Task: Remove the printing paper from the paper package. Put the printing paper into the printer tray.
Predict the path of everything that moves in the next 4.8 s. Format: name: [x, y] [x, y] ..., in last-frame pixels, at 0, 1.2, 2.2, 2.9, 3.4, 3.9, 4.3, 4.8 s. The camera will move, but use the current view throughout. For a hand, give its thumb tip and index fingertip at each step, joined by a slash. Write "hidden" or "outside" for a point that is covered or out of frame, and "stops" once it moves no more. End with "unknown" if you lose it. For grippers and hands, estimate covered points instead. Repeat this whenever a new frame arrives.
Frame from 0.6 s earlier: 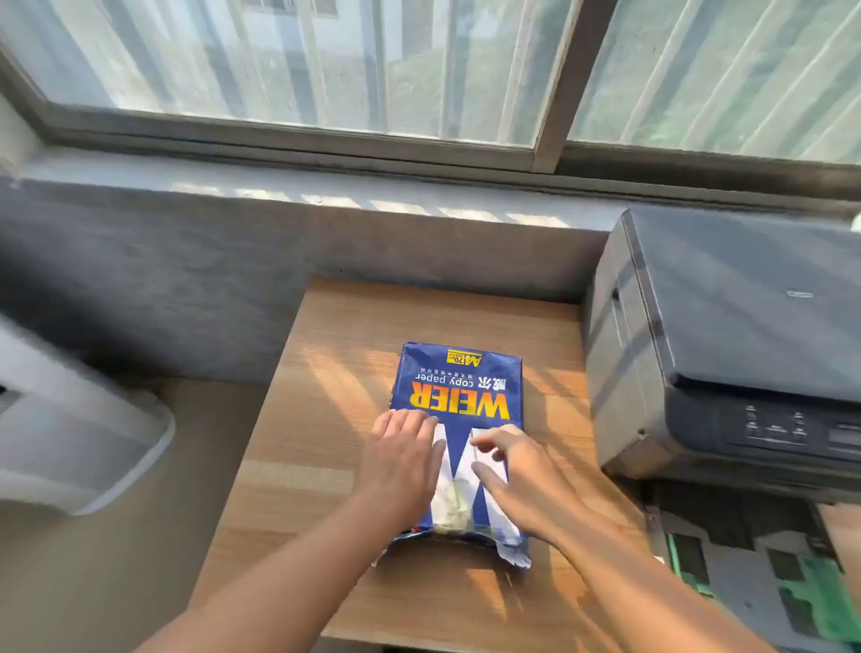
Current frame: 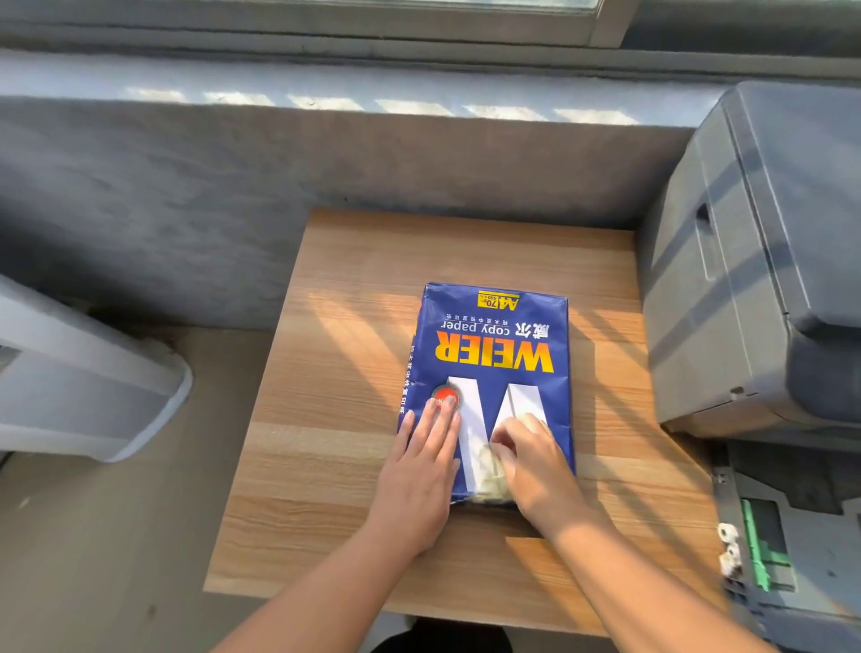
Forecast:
stack of white printing paper: hidden hidden [507, 523] [505, 535] [491, 573] [489, 576] [502, 642] outside
left hand: [451, 456]/[450, 411] [456, 453]/[455, 408] [450, 455]/[451, 415] [444, 454]/[450, 414] [407, 518]/[394, 482] [409, 524]/[420, 509] [410, 591]/[426, 561] outside
right hand: [493, 446]/[496, 449] [542, 533]/[568, 511] [557, 521]/[556, 509] [559, 564]/[561, 553] [533, 546]/[527, 540] [543, 554]/[534, 538] [579, 643]/[567, 619] outside

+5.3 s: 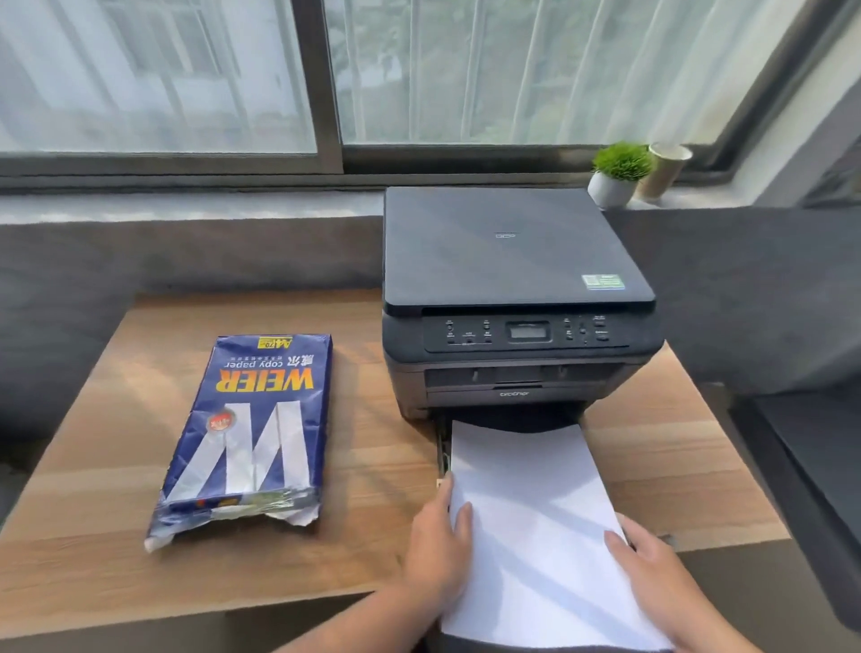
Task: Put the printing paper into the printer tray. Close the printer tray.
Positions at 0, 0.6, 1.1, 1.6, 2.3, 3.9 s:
stack of white printing paper: [535, 532] [530, 507] [521, 471] [513, 458] [519, 458] [518, 453]
printer paper tray: [525, 518] [525, 518] [525, 518] [525, 518] [525, 518] [520, 489]
left hand: [464, 498]/[445, 470] [470, 499]/[445, 471] [466, 497]/[447, 466] [456, 497]/[454, 481] [459, 482]/[459, 455] [485, 576]/[486, 570]
right hand: [607, 540]/[583, 523] [589, 504]/[583, 499] [571, 462]/[575, 458] [561, 442]/[566, 436] [586, 472]/[586, 474] [588, 551]/[589, 577]

